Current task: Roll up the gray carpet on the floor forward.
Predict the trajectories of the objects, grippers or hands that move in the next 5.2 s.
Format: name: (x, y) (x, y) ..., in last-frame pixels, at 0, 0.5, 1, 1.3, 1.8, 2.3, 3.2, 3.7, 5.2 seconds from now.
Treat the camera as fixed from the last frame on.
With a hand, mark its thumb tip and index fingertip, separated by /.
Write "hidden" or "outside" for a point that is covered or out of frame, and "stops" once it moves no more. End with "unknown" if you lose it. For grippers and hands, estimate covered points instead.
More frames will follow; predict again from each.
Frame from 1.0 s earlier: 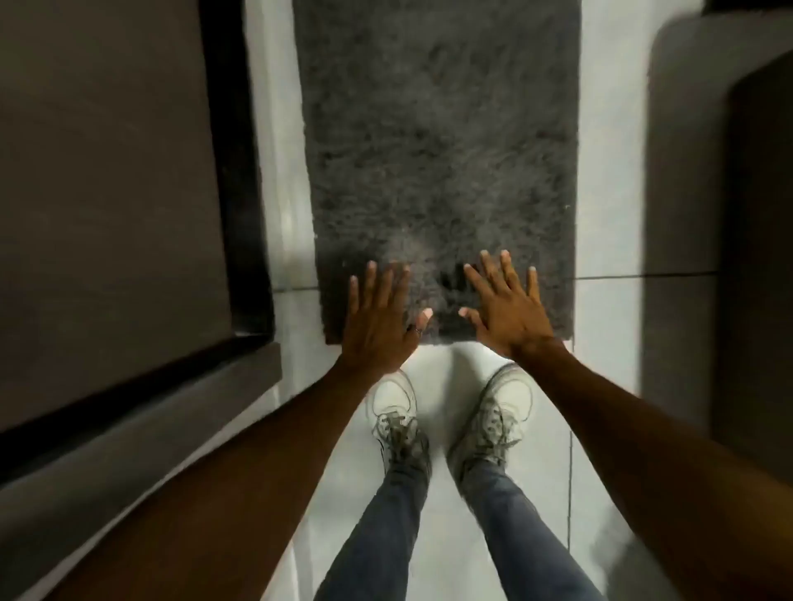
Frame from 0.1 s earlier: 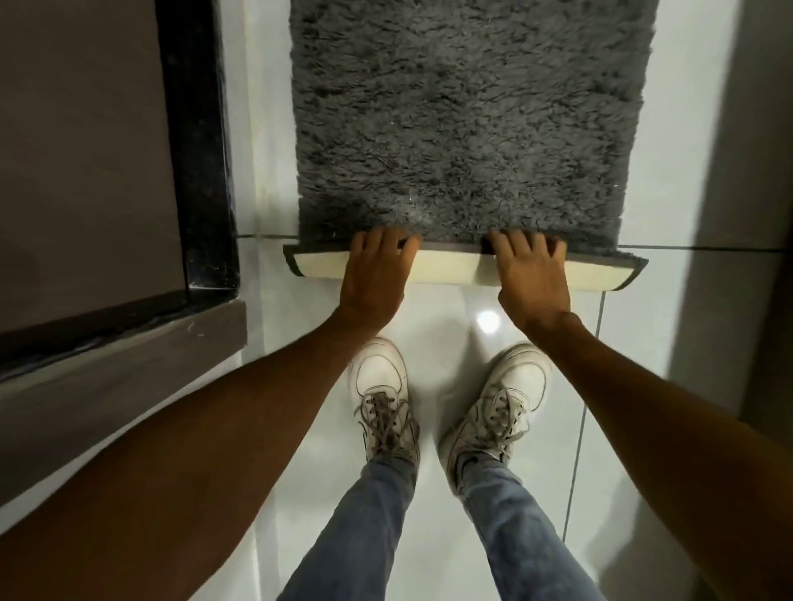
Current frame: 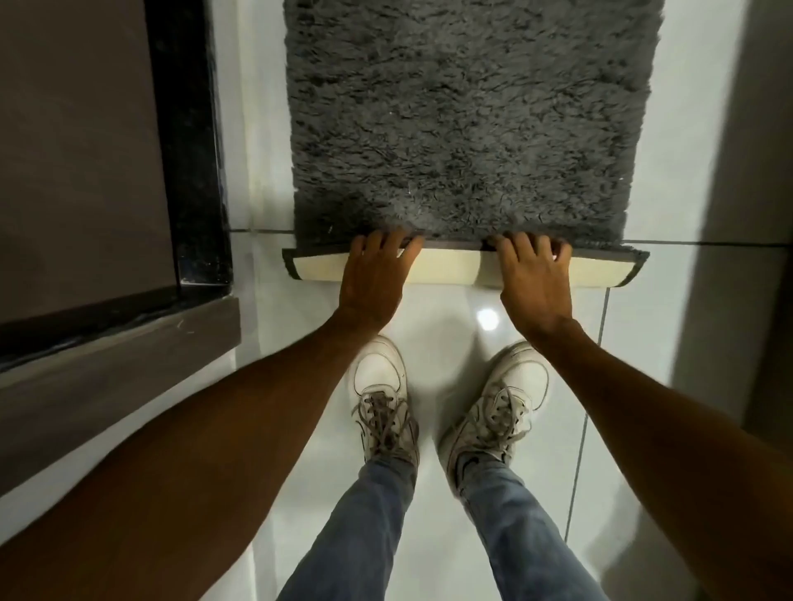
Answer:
gray shaggy carpet with cream backing: (466, 144) (465, 180) (471, 169) (470, 165) (473, 148) (481, 142) (479, 154) (480, 148) (472, 190)
left hand: (385, 267)/(409, 237) (411, 287)/(409, 253) (412, 257)/(403, 237) (437, 274)/(437, 242) (427, 255)/(439, 215) (456, 259)/(449, 227) (449, 298)/(445, 256) (451, 256)/(444, 200) (444, 274)/(442, 213)
right hand: (520, 278)/(506, 241) (505, 293)/(502, 262) (513, 265)/(534, 246) (473, 275)/(490, 230) (483, 248)/(487, 217) (497, 284)/(499, 250) (479, 280)/(489, 258) (469, 252)/(497, 187) (478, 270)/(479, 201)

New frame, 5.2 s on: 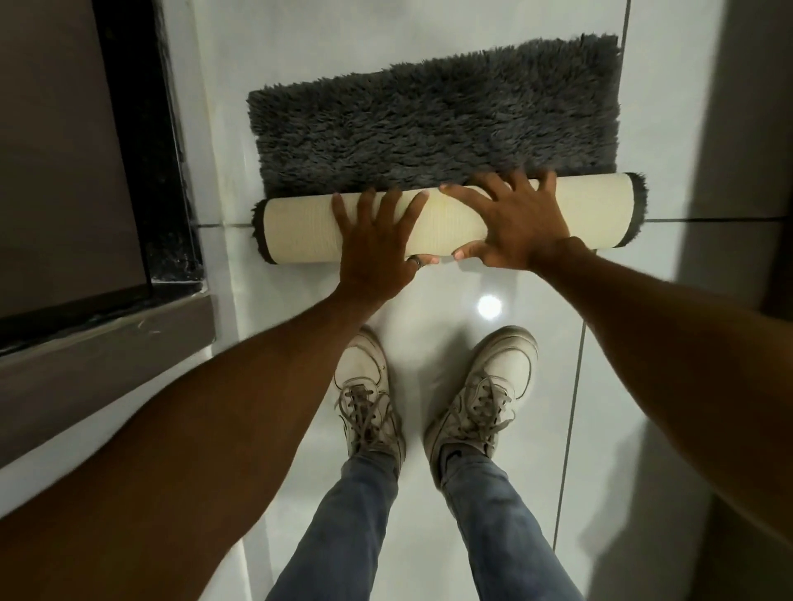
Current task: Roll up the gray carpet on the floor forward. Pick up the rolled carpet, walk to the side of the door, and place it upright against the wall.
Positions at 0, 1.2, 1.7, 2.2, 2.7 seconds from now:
gray shaggy carpet with cream backing: (444, 171) (473, 215) (486, 179) hidden hidden
left hand: (420, 261)/(414, 197) (454, 243)/(461, 167) (428, 224)/(444, 158) unknown
right hand: (453, 255)/(452, 183) (525, 210)/(555, 193) (479, 176)/(508, 188) unknown

